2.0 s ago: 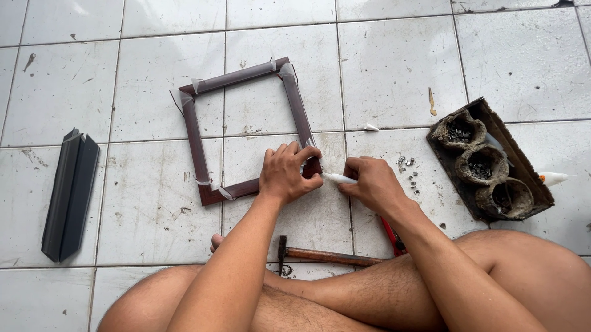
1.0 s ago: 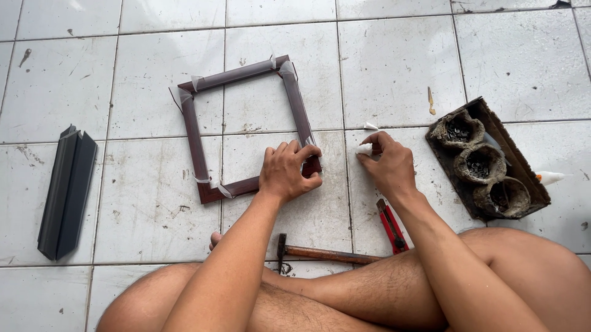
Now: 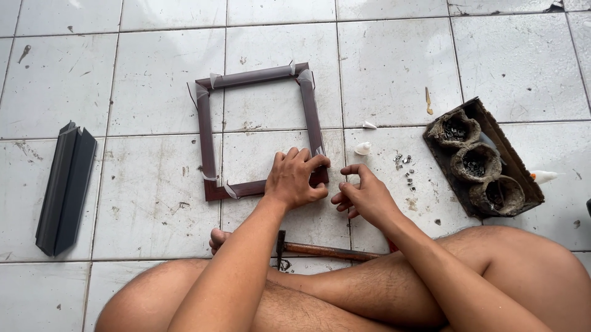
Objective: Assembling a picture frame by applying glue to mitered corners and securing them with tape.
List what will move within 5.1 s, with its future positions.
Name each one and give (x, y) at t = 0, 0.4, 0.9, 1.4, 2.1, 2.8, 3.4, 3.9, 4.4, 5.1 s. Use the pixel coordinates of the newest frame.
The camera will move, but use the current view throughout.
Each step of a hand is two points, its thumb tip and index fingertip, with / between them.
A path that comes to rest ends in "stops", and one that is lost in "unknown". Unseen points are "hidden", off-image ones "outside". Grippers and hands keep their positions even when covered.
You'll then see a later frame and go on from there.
dark brown picture frame: (260, 132) (259, 131) (260, 131) (261, 131) (261, 133) (277, 158) (275, 171) (336, 98) (420, 121) (412, 150)
left hand: (319, 185)/(323, 166) (319, 185)/(323, 166) (318, 184)/(322, 165) (321, 184)/(323, 165) (331, 187)/(326, 161) (302, 208)/(309, 189) (303, 213)/(278, 214) (311, 216)/(292, 198) (310, 199)/(272, 152) (333, 202)/(322, 150)
right hand: (343, 186)/(345, 176) (343, 159)/(337, 179) (340, 162)/(337, 181) (340, 163)/(337, 182) (341, 163)/(337, 182) (356, 175)/(340, 181) (328, 203)/(330, 191) (349, 216)/(348, 211) (336, 216)/(338, 194) (336, 206)/(339, 193)

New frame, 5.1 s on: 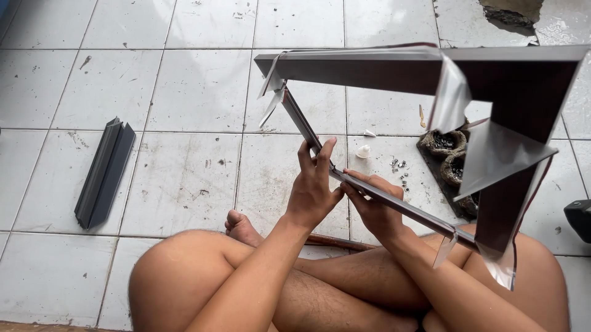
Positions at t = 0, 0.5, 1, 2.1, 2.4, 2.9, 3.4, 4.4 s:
dark brown picture frame: (406, 138) (410, 116) (398, 123) (394, 142) (389, 145) (404, 149) (425, 166) (426, 167)
small white glue bottle: (363, 152) (363, 152) (363, 152) (363, 152) (363, 152) (363, 152) (363, 152) (359, 180)
left hand: (339, 185)/(334, 135) (336, 186)/(333, 161) (332, 169)/(341, 151) (329, 167)/(341, 151) (330, 183)/(337, 152) (334, 182)/(329, 164) (332, 186)/(336, 172) (328, 183)/(334, 169)
right hand: (343, 185)/(346, 172) (345, 207)/(343, 173) (350, 188)/(347, 174) (349, 187)/(344, 171) (347, 188)/(344, 172) (341, 192)/(337, 174) (359, 158)/(367, 131) (358, 190)/(356, 184)

